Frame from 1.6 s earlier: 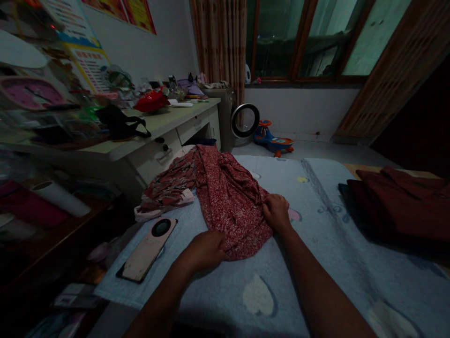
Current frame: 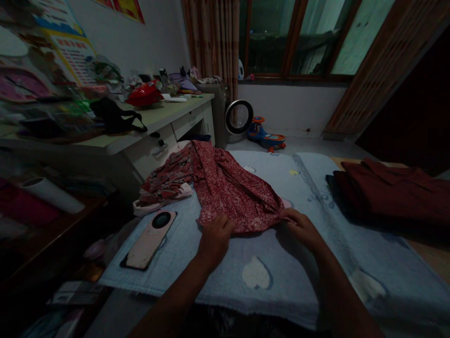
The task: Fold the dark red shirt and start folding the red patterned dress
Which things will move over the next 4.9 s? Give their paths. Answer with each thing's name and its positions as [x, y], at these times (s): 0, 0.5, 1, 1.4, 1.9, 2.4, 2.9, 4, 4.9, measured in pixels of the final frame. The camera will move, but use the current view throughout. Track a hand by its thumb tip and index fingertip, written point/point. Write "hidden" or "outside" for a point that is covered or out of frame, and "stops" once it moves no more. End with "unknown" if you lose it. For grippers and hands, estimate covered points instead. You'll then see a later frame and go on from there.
red patterned dress: [231, 192] [233, 198] [238, 200] [237, 196] [234, 195] [232, 189] stops
left hand: [226, 230]/[232, 232] [222, 238]/[232, 230] [246, 250]/[250, 251] [233, 218]/[229, 207] [227, 219]/[222, 214] [246, 213]/[249, 207] [246, 210]/[247, 203] [247, 208]/[250, 207] [248, 210]/[249, 209]
right hand: [283, 220]/[277, 220] [285, 222]/[278, 215] [290, 215]/[286, 217] [276, 212]/[274, 202] [258, 227]/[254, 232] [253, 210]/[248, 209] [252, 211]/[247, 210] [253, 210]/[251, 209] [252, 209]/[253, 210]

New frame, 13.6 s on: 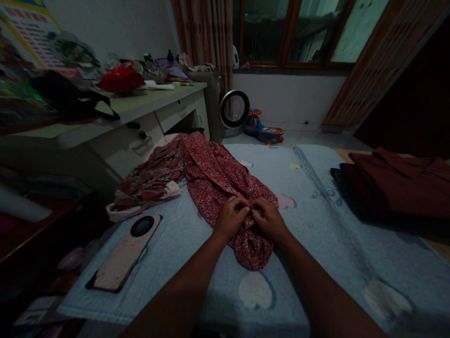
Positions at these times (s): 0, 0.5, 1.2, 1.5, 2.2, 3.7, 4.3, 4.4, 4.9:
right hand: [252, 210]/[248, 209] [252, 211]/[249, 212] [253, 213]/[251, 214] [252, 214]/[253, 216] [251, 216]/[253, 220] [251, 216]/[253, 218] [252, 209]/[247, 204] [252, 209]/[248, 205] [253, 209]/[252, 204]

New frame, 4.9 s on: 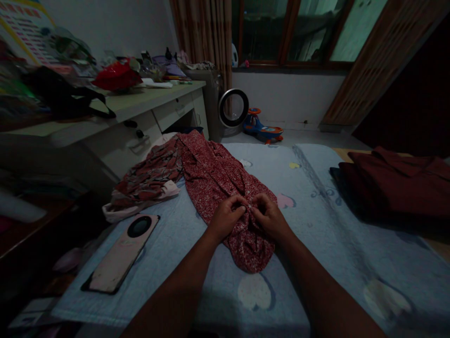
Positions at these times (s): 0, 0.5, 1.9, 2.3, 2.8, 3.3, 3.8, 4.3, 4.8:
right hand: [252, 208]/[251, 203] [254, 208]/[250, 203] [254, 211]/[246, 207] [256, 213]/[245, 209] [248, 214]/[245, 211] [249, 214]/[245, 210] [249, 213]/[245, 208] stops

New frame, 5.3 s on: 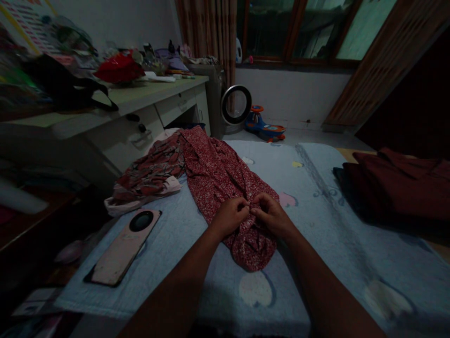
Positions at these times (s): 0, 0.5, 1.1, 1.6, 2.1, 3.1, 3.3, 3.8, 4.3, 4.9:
left hand: [249, 208]/[250, 213] [250, 207]/[251, 211] [254, 209]/[252, 211] [252, 211]/[251, 211] [254, 210]/[253, 210] [250, 204]/[248, 203] [261, 221]/[252, 210] [243, 213]/[252, 211] [244, 206]/[250, 201] [248, 210]/[251, 205]
right hand: [251, 210]/[254, 205] [252, 211]/[254, 204] [255, 209]/[258, 203] [254, 211]/[256, 205] [255, 209]/[256, 204] [257, 207]/[257, 206] [257, 205]/[259, 204] [257, 207]/[257, 207] [260, 207]/[266, 209] [261, 212]/[252, 206]

